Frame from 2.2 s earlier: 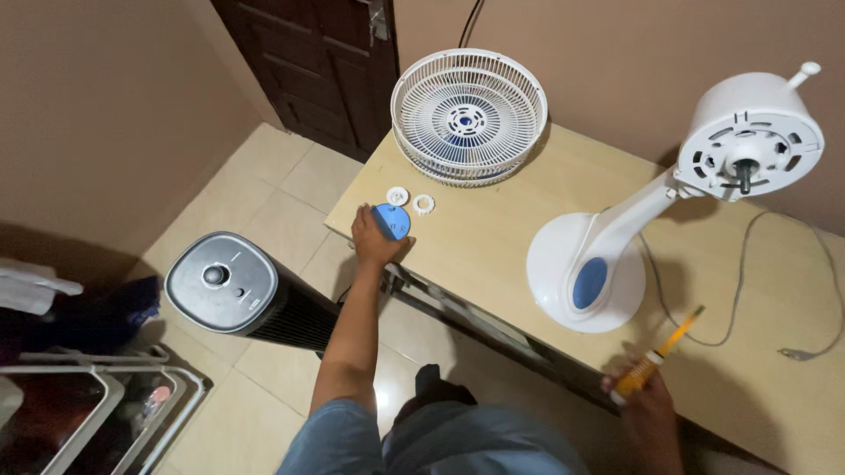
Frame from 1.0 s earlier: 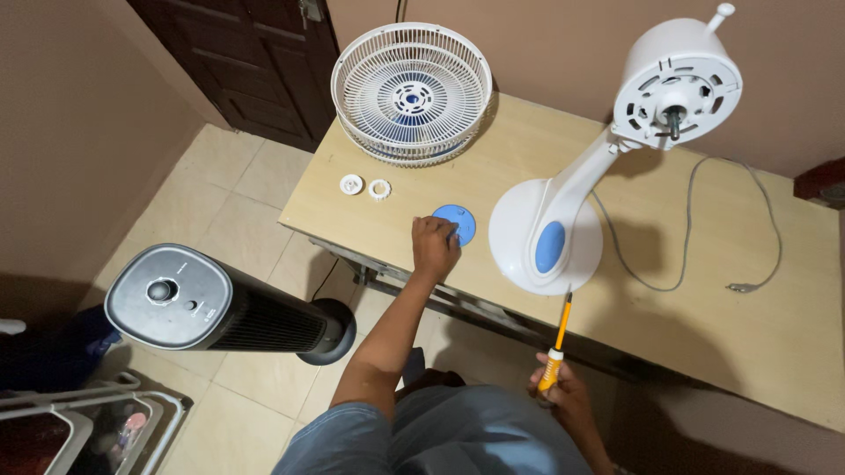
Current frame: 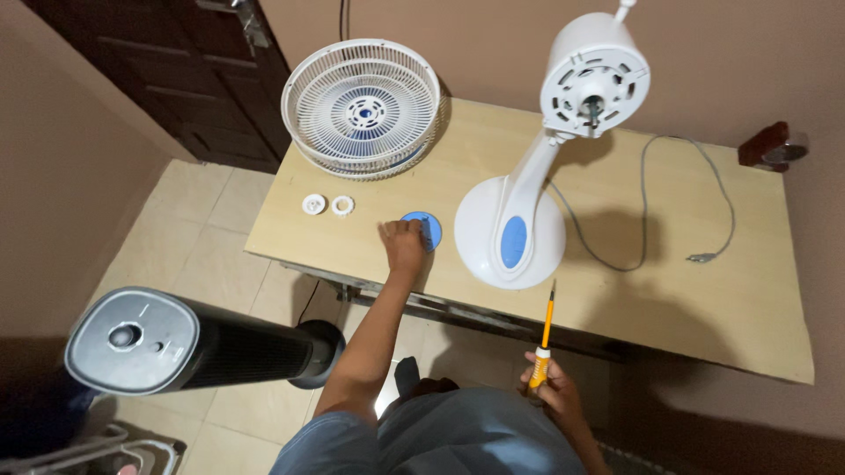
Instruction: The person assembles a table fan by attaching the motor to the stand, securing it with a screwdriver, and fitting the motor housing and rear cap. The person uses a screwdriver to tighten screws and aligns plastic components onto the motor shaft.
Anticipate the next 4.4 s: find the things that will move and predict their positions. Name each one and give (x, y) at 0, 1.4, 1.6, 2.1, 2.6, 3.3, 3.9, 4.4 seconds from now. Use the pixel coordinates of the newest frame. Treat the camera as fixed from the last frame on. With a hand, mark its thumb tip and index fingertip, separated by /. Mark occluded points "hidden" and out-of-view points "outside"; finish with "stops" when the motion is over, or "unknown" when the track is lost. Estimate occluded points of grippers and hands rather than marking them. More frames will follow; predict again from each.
orange and white screwdriver: (544, 346) (568, 353) (573, 359) (586, 368) (610, 368) (620, 321) (626, 287) (677, 248)
small metal screw: hidden (556, 287) (560, 290) (568, 297) (586, 291) (607, 246) (624, 193) (663, 138)
left hand: (420, 233)/(418, 225) (550, 277)/(556, 281) (554, 281)/(561, 286) (559, 288)/(566, 291) (578, 285)/(586, 284) (598, 238)/(610, 239) (590, 209)/(573, 175) (620, 126)/(561, 45)
right hand: (535, 385)/(526, 351) (568, 378)/(561, 368) (577, 382)/(564, 368) (589, 391)/(576, 375) (621, 399)/(614, 381) (632, 348)/(629, 333) (641, 316)/(633, 302) (663, 294)/(694, 269)

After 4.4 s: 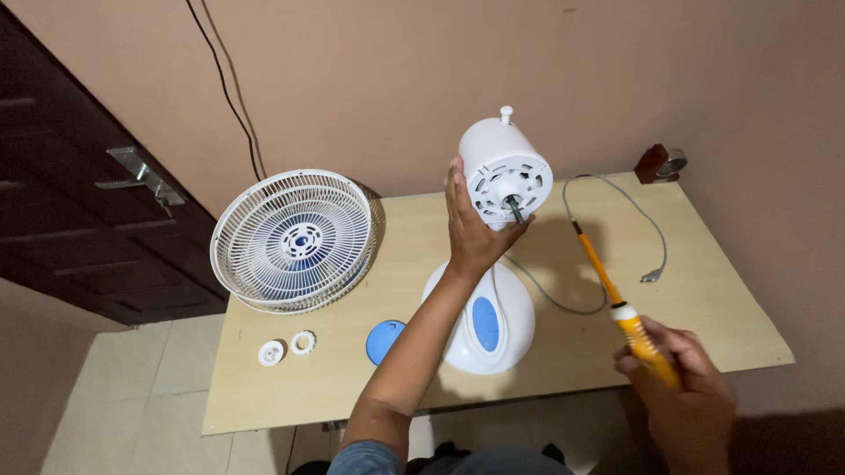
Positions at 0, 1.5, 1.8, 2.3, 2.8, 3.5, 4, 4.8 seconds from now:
orange and white screwdriver: (623, 310) (566, 227) (560, 225) (552, 224) (545, 222) (550, 224) (547, 216) (541, 222)
small metal screw: (572, 218) (517, 174) (514, 174) (508, 176) stops
right hand: (630, 358)/(645, 325) (588, 273)/(589, 248) (578, 267)/(578, 243) (569, 263)/(565, 237) (557, 267)/(555, 234) (562, 280)/(560, 231) (562, 262)/(572, 220) (542, 258)/(569, 226)

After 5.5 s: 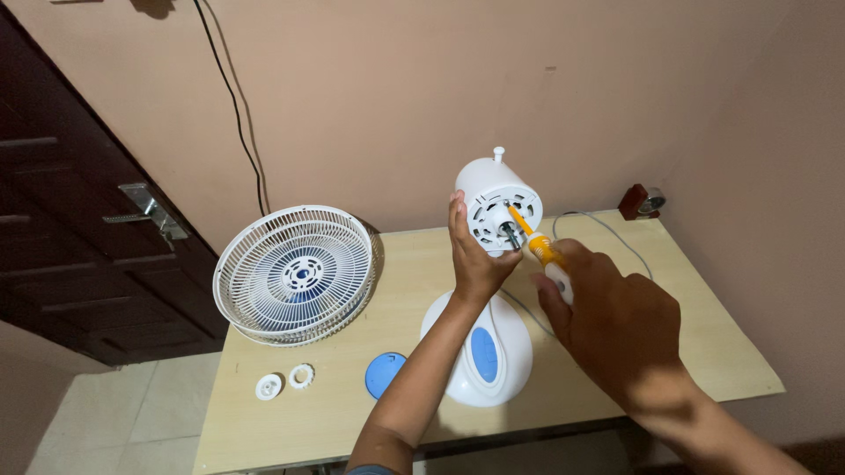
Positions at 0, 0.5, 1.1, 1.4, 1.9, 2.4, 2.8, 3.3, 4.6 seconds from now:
right hand: (541, 280)/(565, 245) (554, 297)/(565, 250) (535, 288)/(566, 253) (551, 303)/(565, 253) (535, 291)/(551, 256) (543, 292)/(559, 259) (548, 296)/(563, 249) (535, 282)/(558, 250) (538, 279)/(553, 250)

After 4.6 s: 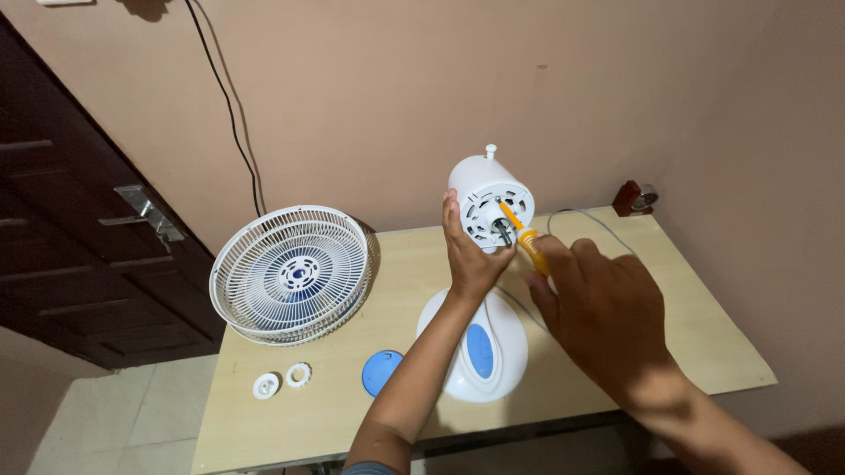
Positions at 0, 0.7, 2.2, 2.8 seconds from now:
right hand: (531, 276)/(545, 246) (550, 290)/(543, 251) (539, 276)/(540, 229) (555, 287)/(565, 235)

